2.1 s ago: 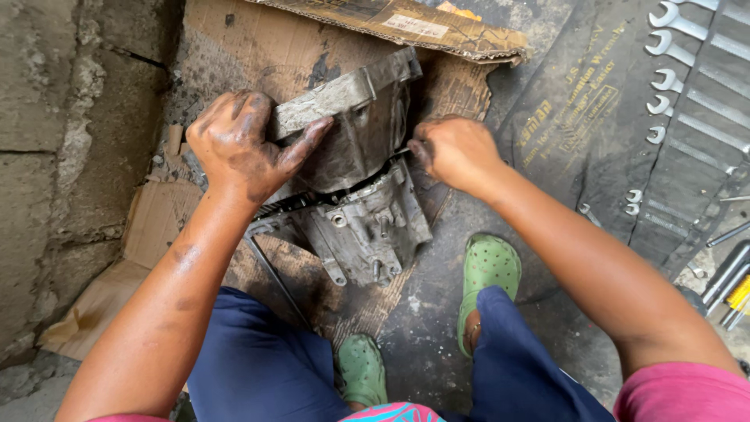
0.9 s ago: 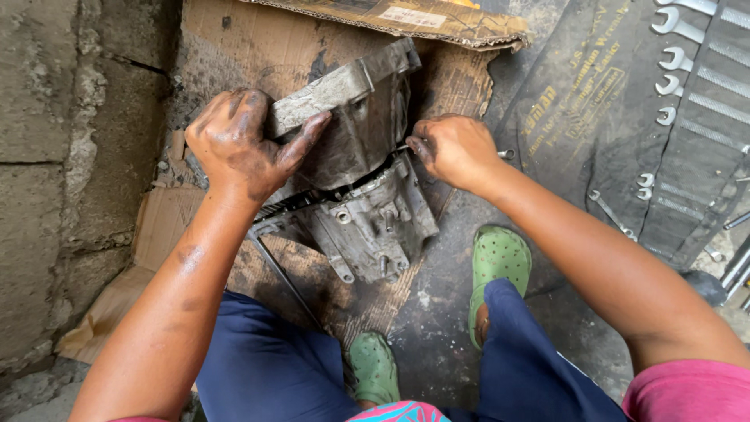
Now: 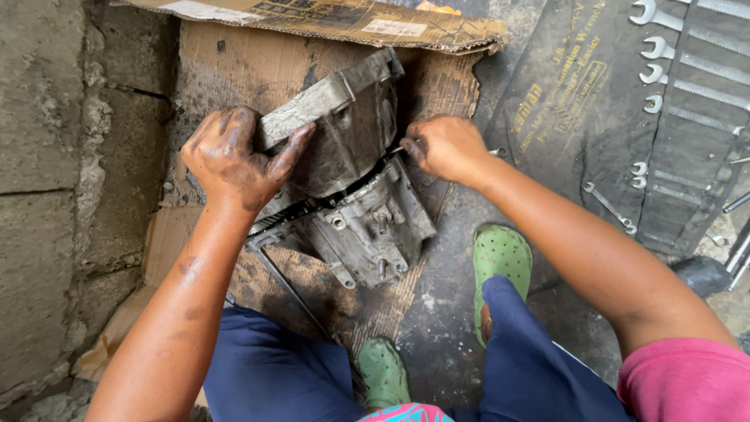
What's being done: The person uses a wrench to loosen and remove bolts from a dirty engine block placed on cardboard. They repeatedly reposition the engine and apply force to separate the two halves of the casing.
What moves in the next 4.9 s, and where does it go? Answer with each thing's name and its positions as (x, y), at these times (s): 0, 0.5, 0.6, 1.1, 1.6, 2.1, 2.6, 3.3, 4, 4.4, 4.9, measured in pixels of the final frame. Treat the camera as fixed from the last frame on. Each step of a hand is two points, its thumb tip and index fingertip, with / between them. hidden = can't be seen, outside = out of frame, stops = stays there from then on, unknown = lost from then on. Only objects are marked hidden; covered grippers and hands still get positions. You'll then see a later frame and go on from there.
small silver combination wrench: (400, 149) (399, 150) (402, 147) (402, 145) (405, 139) (403, 147) (429, 140) (468, 130) (439, 129) hidden hidden
left hand: (308, 127)/(255, 140) (312, 126)/(259, 137) (311, 125)/(259, 136) (312, 125)/(256, 139) (308, 127)/(256, 144) (311, 126)/(257, 138) (336, 113)/(288, 100) (375, 90)/(329, 87) (376, 79)/(326, 70) stops
right hand: (405, 145)/(416, 145) (404, 148)/(411, 144) (406, 146)/(413, 142) (405, 143)/(411, 138) (419, 139)/(415, 126) (408, 145)/(414, 140) (527, 113)/(533, 100) (490, 132)/(499, 120) (440, 128)/(453, 120) (440, 133)/(451, 126) (433, 125)/(454, 125)

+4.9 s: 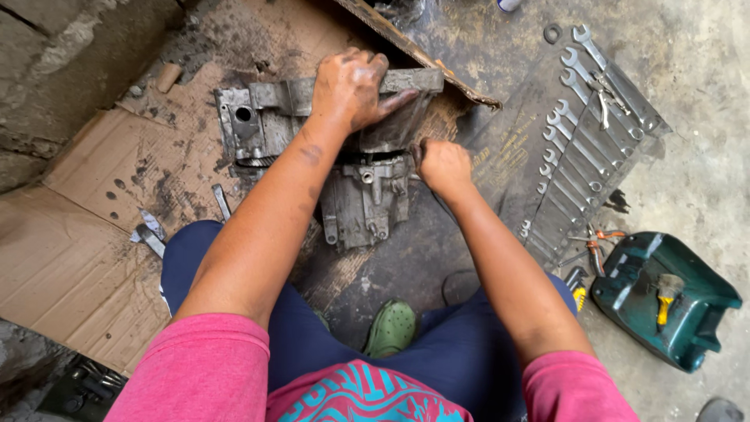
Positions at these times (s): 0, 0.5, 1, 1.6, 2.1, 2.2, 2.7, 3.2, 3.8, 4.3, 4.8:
left hand: (415, 94)/(377, 69) (407, 95)/(367, 72) (401, 95)/(361, 72) (397, 94)/(356, 76) (396, 94)/(356, 74) (395, 94)/(356, 76) (392, 93)/(353, 76) (389, 93)/(348, 76) (386, 97)/(350, 66) (379, 104)/(340, 83) (375, 102)/(340, 80)
right hand: (414, 146)/(426, 153) (409, 148)/(418, 150) (404, 144)/(411, 148) (402, 144)/(411, 149) (399, 149)/(405, 150) (401, 149)/(409, 152) (400, 147)/(407, 149) (392, 146)/(403, 152) (398, 145)/(405, 146) (395, 151)/(399, 151) (390, 147)/(396, 152)

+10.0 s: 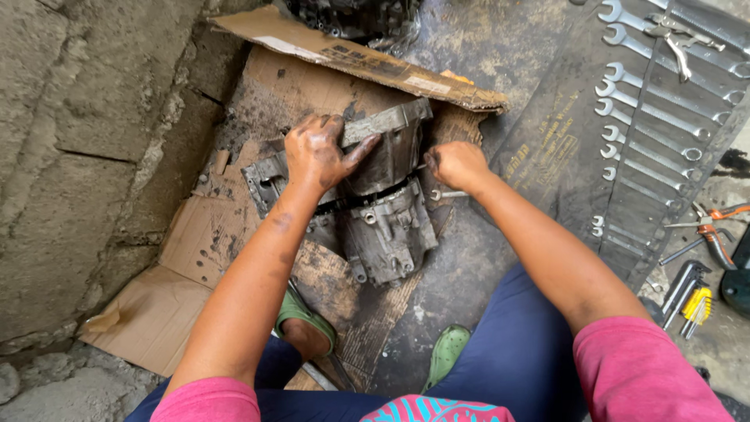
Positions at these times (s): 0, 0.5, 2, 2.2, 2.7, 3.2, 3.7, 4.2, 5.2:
left hand: (377, 138)/(341, 128) (376, 137)/(342, 127) (374, 140)/(338, 132) (375, 138)/(339, 127) (375, 139)/(341, 132) (377, 139)/(341, 129) (374, 140)/(338, 131) (373, 143)/(337, 136) (379, 148)/(342, 143)

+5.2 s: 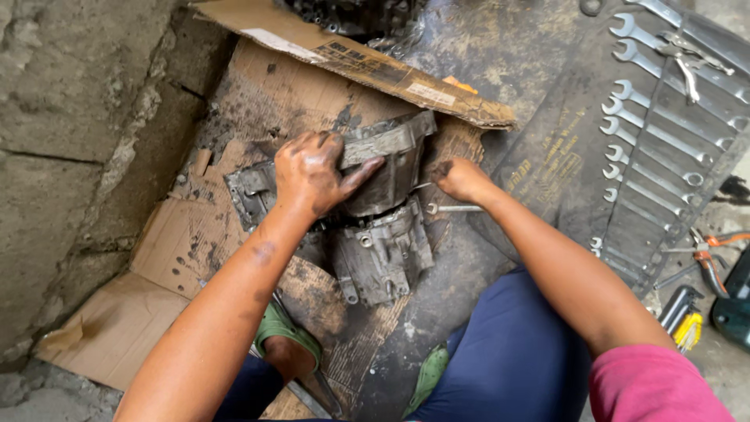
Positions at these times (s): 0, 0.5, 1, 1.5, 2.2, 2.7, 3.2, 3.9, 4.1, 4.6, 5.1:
dirty grey metal engine casing: (354, 203) (354, 205) (353, 202) (353, 201) (354, 200) (355, 204) (355, 205) (355, 204) (354, 206) (355, 205) (347, 189)
small silver combination wrench: (424, 184) (416, 183) (408, 182) (404, 184) (407, 182) (442, 181) (479, 187) stops
left hand: (378, 161)/(337, 154) (365, 159)/(324, 152) (356, 158)/(314, 154) (352, 157)/(309, 156) (349, 156)/(307, 153) (357, 158)/(315, 155) (378, 157)/(338, 144) (382, 155)/(342, 141) (384, 155)/(343, 142) (384, 155)/(339, 147) (375, 134)/(325, 125)
right hand: (427, 175)/(434, 179) (417, 175)/(425, 177) (406, 173)/(414, 175) (400, 173)/(411, 177) (403, 174)/(410, 176) (446, 175)/(452, 178) (430, 183)/(428, 175) (400, 193)/(411, 202) (403, 193)/(410, 200) (406, 189)/(411, 197) (395, 188)/(403, 194)

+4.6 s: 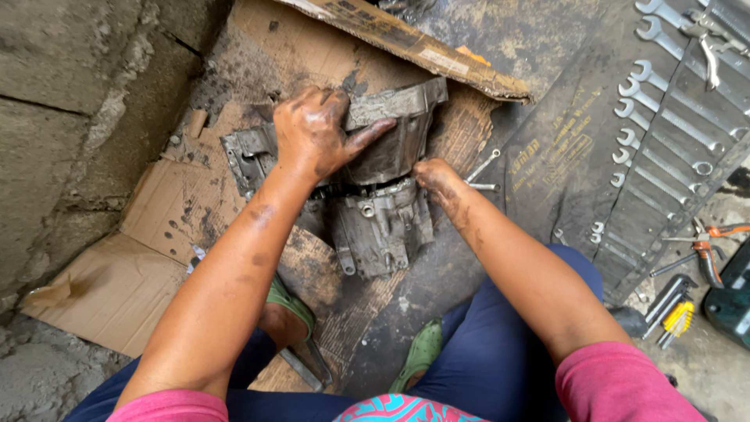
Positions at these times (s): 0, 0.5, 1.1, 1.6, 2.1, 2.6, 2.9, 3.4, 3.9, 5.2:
dirty grey metal engine casing: (356, 175) (348, 158) (347, 171) (351, 177) (355, 176) (356, 176) (355, 173) (352, 177) (354, 175) (357, 173)
small silver combination wrench: (480, 168) (480, 168) (480, 168) (480, 168) (480, 168) (480, 168) (480, 168) (480, 168) hidden (452, 142)
left hand: (390, 122)/(343, 112) (381, 100)/(328, 88) (407, 107)/(356, 98) (408, 120)/(359, 107) (401, 120)/(353, 108) (393, 123)/(346, 116) (389, 125)/(342, 116) (380, 125)/(332, 122) (384, 124)/(339, 114) (399, 114)/(354, 103)
right hand: (408, 164)/(412, 172) (397, 162)/(404, 169) (427, 157)/(417, 161) (424, 168)/(417, 170) (419, 167)/(415, 173) (415, 170)/(418, 176) (423, 161)/(420, 154) (463, 194)/(455, 182) (468, 171)/(463, 165) (467, 145)/(462, 135)

